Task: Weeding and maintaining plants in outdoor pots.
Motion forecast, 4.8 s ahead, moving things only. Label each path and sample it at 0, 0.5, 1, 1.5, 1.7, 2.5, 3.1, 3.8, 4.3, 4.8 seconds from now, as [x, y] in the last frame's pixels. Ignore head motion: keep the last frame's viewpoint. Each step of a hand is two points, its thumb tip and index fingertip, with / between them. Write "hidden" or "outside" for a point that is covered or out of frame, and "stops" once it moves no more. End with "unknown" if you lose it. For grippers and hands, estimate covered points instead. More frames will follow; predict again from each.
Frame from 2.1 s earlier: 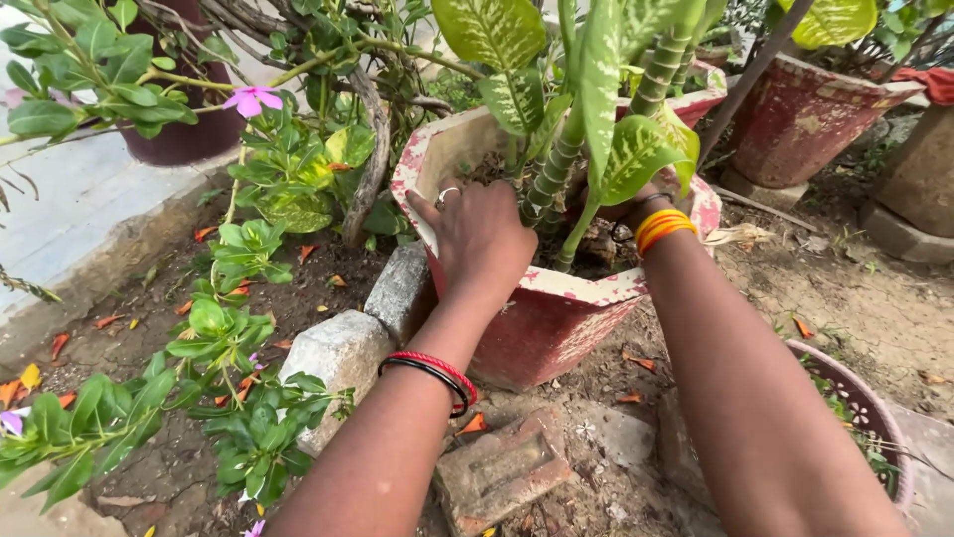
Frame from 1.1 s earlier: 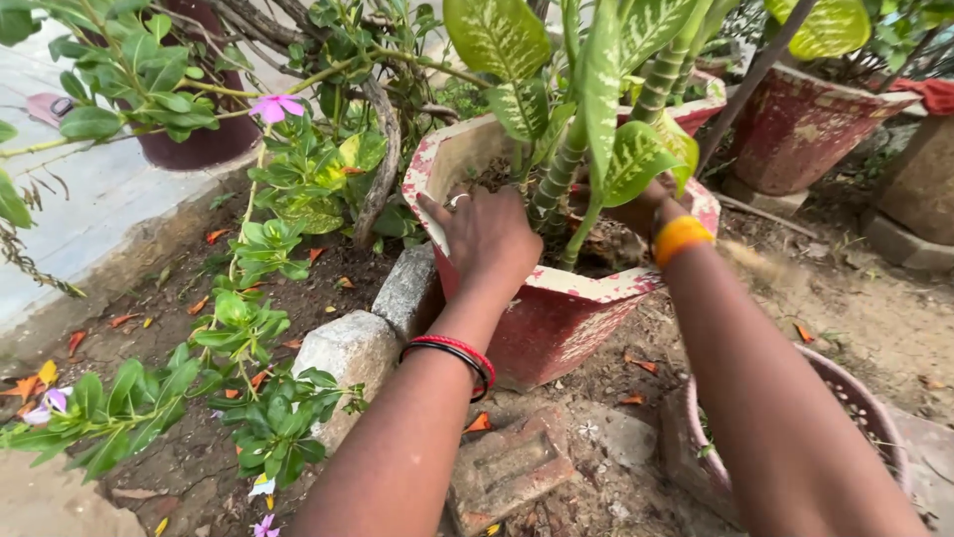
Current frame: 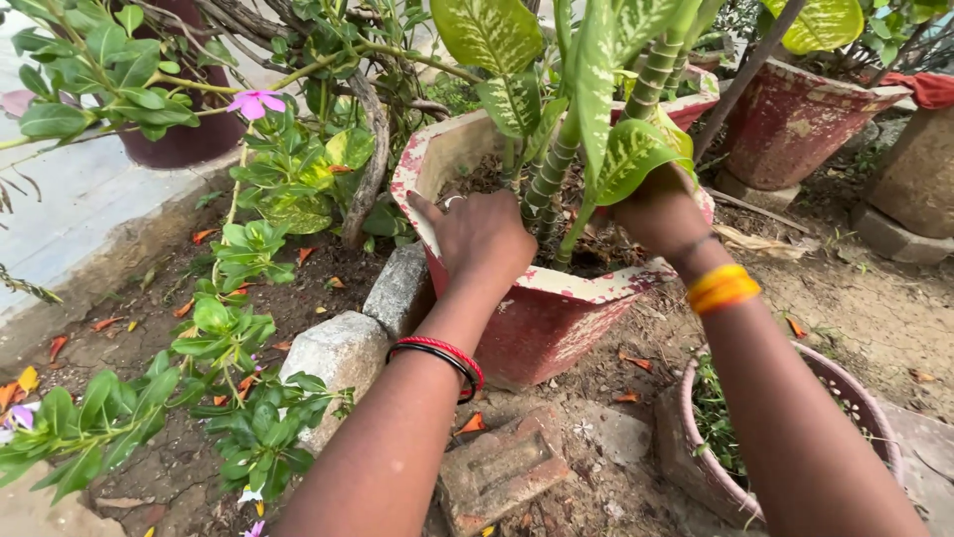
left hand: [504, 238]/[506, 237] [503, 231]/[497, 208] [503, 219]/[497, 198] [501, 225]/[493, 194] [504, 233]/[496, 205] [491, 223]/[487, 208] [508, 235]/[500, 211] [509, 234]/[501, 214] [505, 231]/[503, 222] [508, 214]/[525, 192]
right hand: [604, 195]/[607, 177] [556, 236]/[556, 214] [554, 233]/[549, 217] [599, 219]/[596, 210] [768, 249]/[777, 248] [542, 222]/[545, 211] [530, 194]/[537, 193] [547, 189]/[554, 150] [605, 194]/[619, 164] [712, 248]/[732, 251]

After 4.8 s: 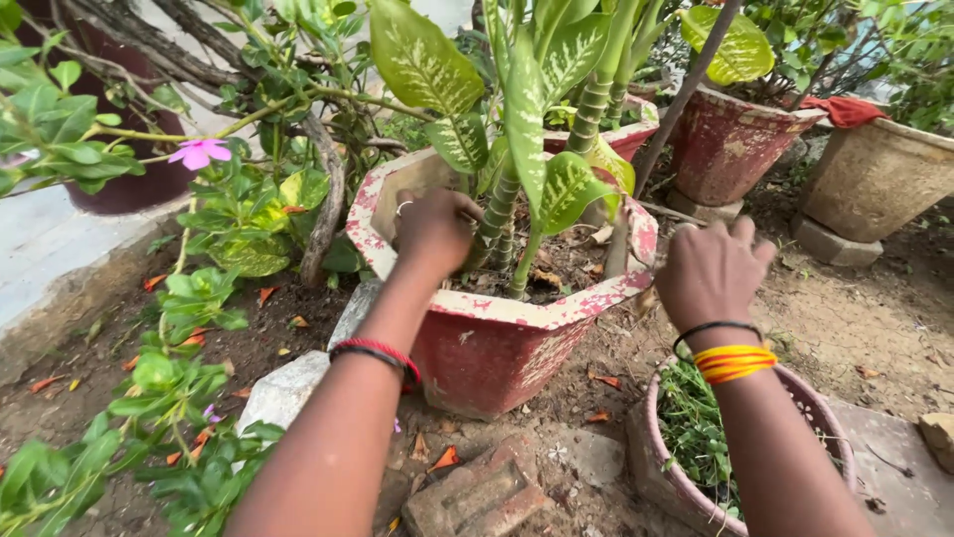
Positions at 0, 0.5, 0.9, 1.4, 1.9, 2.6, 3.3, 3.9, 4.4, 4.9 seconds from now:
small pinch of weeds: hidden hidden hidden hidden hidden hidden hidden hidden [455, 243] [551, 261]
left hand: [462, 239]/[478, 217] [485, 238]/[483, 232] [487, 235]/[484, 223] [459, 193]/[460, 189] [440, 239]/[436, 238] [465, 220]/[465, 209] [423, 232]/[431, 226] [415, 220]/[422, 221] [422, 226]/[424, 225] [549, 242]/[542, 242]
right hand: [657, 262]/[675, 264] [569, 252]/[573, 248] [566, 253]/[577, 247] [564, 252]/[582, 253] [586, 238]/[585, 238] [733, 289]/[762, 288] [479, 264]/[471, 260] [472, 258]/[469, 252] [452, 267]/[458, 259] [559, 282]/[549, 274]

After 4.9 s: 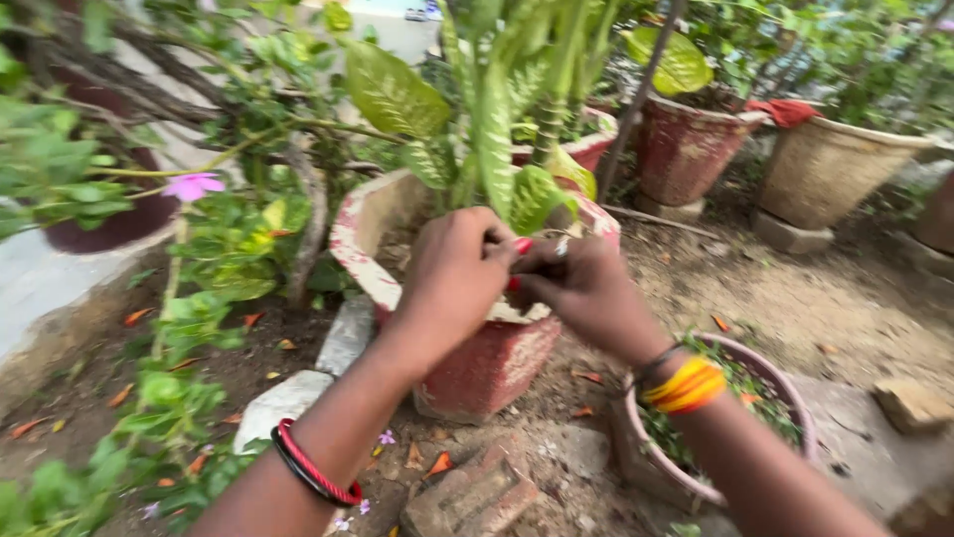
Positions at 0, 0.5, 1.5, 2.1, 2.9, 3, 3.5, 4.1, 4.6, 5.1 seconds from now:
small pinch of weeds: [514, 265] [735, 317] hidden hidden hidden hidden hidden hidden hidden hidden
left hand: [511, 248]/[505, 249] [739, 320]/[729, 314] outside outside outside outside outside outside outside [872, 425]/[847, 379]
right hand: [522, 282]/[513, 276] [760, 331]/[767, 327] outside outside outside outside outside outside outside [879, 387]/[859, 397]

